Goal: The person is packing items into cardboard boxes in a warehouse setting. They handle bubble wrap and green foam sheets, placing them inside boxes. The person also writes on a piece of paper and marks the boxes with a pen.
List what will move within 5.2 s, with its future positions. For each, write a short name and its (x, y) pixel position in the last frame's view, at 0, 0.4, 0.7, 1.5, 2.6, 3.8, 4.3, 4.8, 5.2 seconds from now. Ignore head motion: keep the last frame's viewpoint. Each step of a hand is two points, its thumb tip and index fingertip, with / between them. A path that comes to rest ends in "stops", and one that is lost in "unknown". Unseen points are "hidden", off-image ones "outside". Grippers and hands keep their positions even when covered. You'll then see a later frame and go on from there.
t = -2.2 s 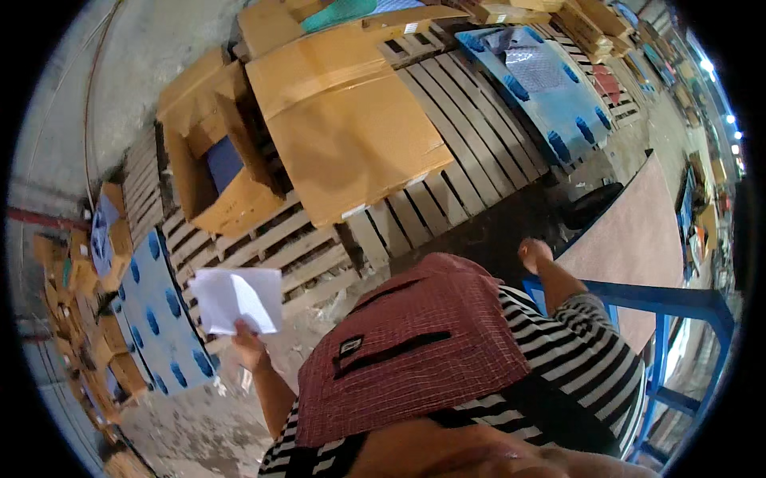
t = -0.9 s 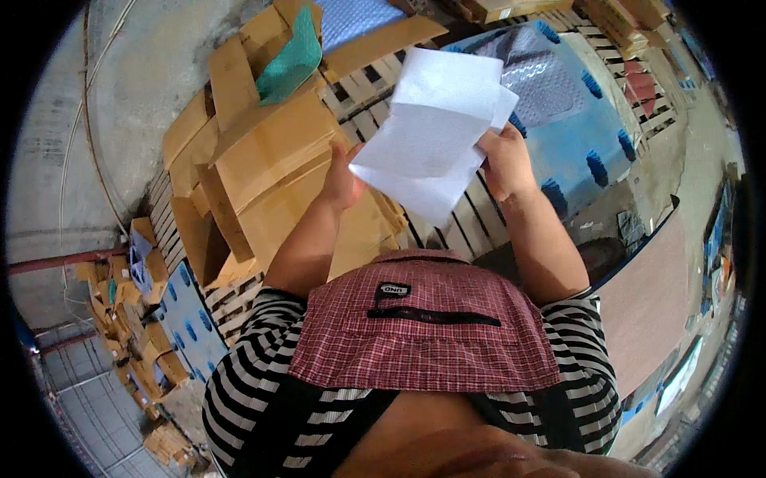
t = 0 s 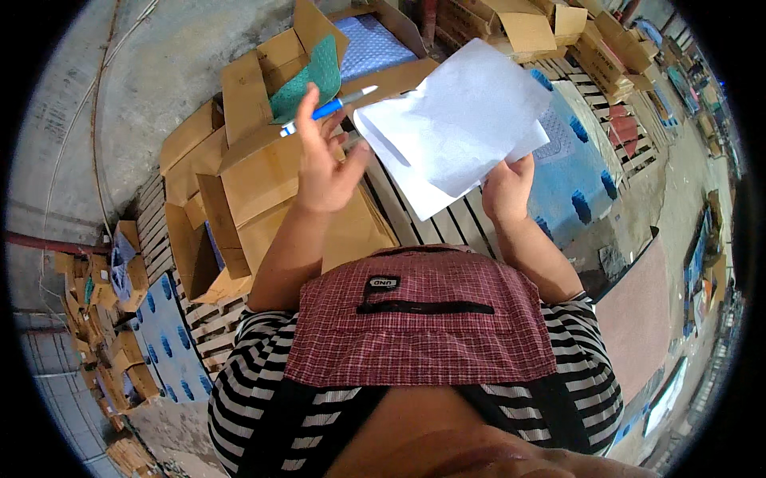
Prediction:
white printed paper sheets: (452, 125) (486, 76) (496, 55) (506, 8) (438, 35) (368, 32) (363, 11) (352, 18) (346, 24)
blue and white pen: (329, 109) (437, 77) (459, 41) outside (378, 14) (336, 38) (331, 19) (342, 19) (350, 20)
left hand: (365, 145)/(319, 90) (458, 117)/(445, 40) (466, 52)/(457, 11) outside (399, 22)/(380, 10) (345, 36)/(333, 35) (329, 20)/(317, 21) (334, 22)/(321, 25) (331, 26)/(326, 32)
right hand: (488, 147)/(495, 128) (512, 89)/(513, 75) (522, 60)/(516, 52) (575, 53)/(543, 39) (524, 64)/(519, 69) unknown

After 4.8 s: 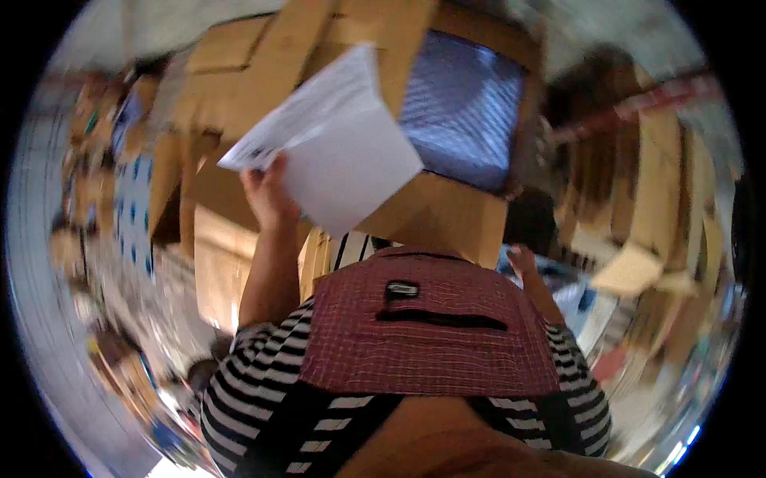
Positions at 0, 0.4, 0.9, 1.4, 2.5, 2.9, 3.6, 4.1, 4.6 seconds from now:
white printed paper sheets: (335, 141) (355, 110) (448, 117) (437, 124) (448, 129) (451, 129) (450, 130) (450, 133) (460, 135)
blue and white pen: (328, 125) (360, 113) (393, 102) (410, 118) (423, 120) (427, 119) (426, 122) (431, 124) (445, 127)
bunch of light blue bubble-textured mats: (461, 108) (461, 108) (461, 108) (461, 108) (494, 120) (501, 115) (496, 119) (494, 127) (494, 127)
left hand: (284, 152)/(267, 144) (313, 119)/(313, 111) (407, 103)/(397, 92) (415, 115)/(407, 110) (430, 125)/(422, 112) (433, 123)/(427, 114) (433, 124)/(424, 114) (438, 128)/(425, 115) (454, 136)/(439, 119)
right hand: (508, 253)/(514, 250) (487, 264)/(487, 262) (472, 196)/(475, 192) (489, 182)/(495, 189) (491, 167)/(493, 170) (483, 149)/(487, 144) (487, 157)/(491, 151) (493, 181)/(496, 181) (493, 176)/(500, 178)

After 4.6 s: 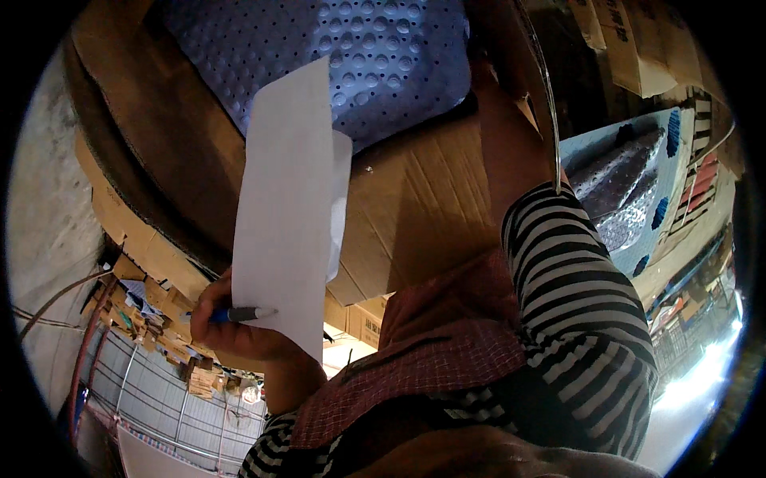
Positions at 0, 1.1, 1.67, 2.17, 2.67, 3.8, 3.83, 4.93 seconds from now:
white printed paper sheets: (287, 206) (288, 207) (291, 202) (313, 199) (252, 216) (172, 404) (171, 409) (244, 288)
blue and white pen: (232, 314) (235, 315) (235, 311) (234, 306) (227, 283) hidden hidden hidden
bunch of light blue bubble-textured mats: (341, 57) (342, 67) (358, 64) (321, 40) (154, 135) outside (455, 461) (512, 252)
left hand: (265, 289)/(213, 294) (268, 291)/(216, 293) (268, 309)/(211, 296) (258, 285)/(215, 291) (243, 265)/(215, 271) (166, 444)/(150, 420) (169, 449)/(151, 424) (190, 361)/(181, 334)
right hand: (461, 54)/(473, 44) (475, 46)/(476, 51) (473, 51)/(475, 55) (457, 23)/(460, 21) (441, 41)/(453, 29) (545, 298)/(540, 276) (542, 296)/(538, 275) (525, 153)/(515, 147)

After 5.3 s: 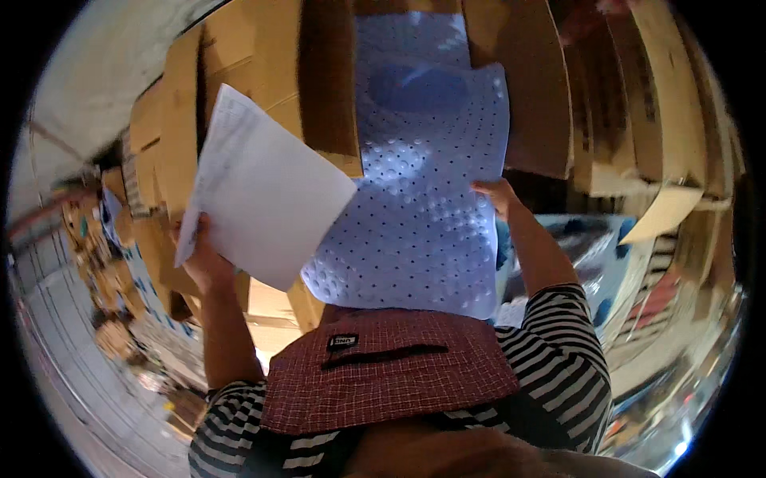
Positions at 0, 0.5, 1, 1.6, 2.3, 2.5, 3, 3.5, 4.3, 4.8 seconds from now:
white printed paper sheets: (261, 191) (209, 365) (297, 403) (398, 428) (406, 470) (376, 446) (307, 371) (333, 401) (480, 436) (468, 463)
blue and white pen: hidden hidden (317, 428) (435, 439) hidden hidden hidden hidden hidden hidden
bunch of light blue bubble-textured mats: (419, 197) (409, 204) (306, 336) (275, 341) (322, 398) (309, 394) (246, 355) (270, 373) (410, 466) (410, 464)
left hand: (208, 218)/(193, 213) (213, 397)/(216, 398) (311, 421)/(313, 427) (424, 438)/(434, 440) (418, 472)/(419, 468) (388, 443)/(387, 440) (312, 366)/(312, 360) (354, 399)/(355, 398) (486, 430)/(491, 427) (478, 463)/(483, 461)
right hand: (472, 186)/(472, 180) (418, 256)/(418, 203) (302, 356)/(278, 324) (234, 396)/(226, 388) (259, 429)/(253, 421) (250, 434)/(245, 425) (232, 456)/(220, 443) outside/(260, 476) outside (377, 456)/(377, 455)

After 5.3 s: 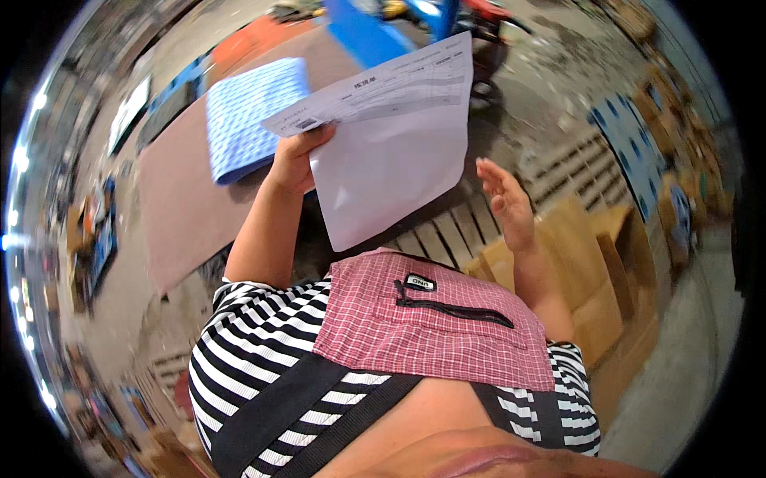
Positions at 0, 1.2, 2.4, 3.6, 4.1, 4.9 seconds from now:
white printed paper sheets: (385, 137) (585, 275) (614, 251) (609, 292) (605, 259) (543, 263)
blue and white pen: hidden (596, 216) hidden (604, 287) (587, 264) hidden
green bubble-textured mat: hidden (565, 407) (565, 407) (583, 393) (612, 400) (673, 407)
left hand: (330, 127)/(339, 107) (595, 238)/(588, 248) (607, 252)/(600, 258) (610, 288)/(603, 290) (599, 263)/(595, 262) (523, 290)/(531, 273)
right hand: (497, 197)/(490, 161) (559, 314)/(571, 316) (521, 416)/(520, 412) (567, 404)/(564, 401) unknown

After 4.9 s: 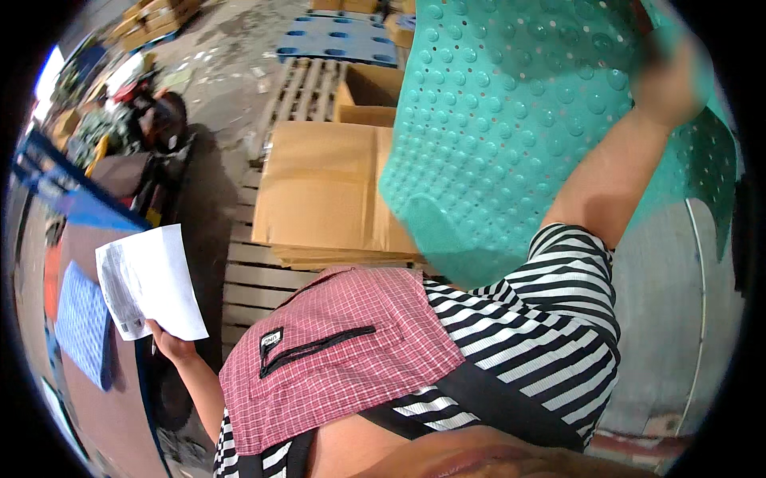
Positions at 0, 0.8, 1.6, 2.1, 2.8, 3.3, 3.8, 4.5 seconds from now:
white printed paper sheets: (150, 281) (171, 386) (210, 460) (119, 291) (190, 212) (165, 211) (213, 214) (258, 244)
blue and white pen: hidden hidden hidden (121, 360) hidden hidden hidden (183, 245)
green bubble-textured mat: (515, 131) (327, 157) (91, 133) (68, 327) stops
shallow open cardboard box: (495, 268) (495, 268) (495, 268) (495, 268) (495, 268) (549, 263) (546, 245) (533, 205)
left hand: (150, 317)/(156, 295) (189, 418)/(182, 394) outside/(221, 461) (113, 328)/(126, 304) (147, 232)/(180, 227) (130, 249)/(172, 244) (166, 223)/(200, 225) (202, 231)/(209, 228)
right hand: (664, 38)/(669, 43) (511, 10)/(512, 4) (84, 202)/(77, 194) (306, 228)/(308, 217) (465, 314)/(461, 318) (539, 397)/(533, 389) (634, 266)/(627, 264) (633, 250)/(630, 245)

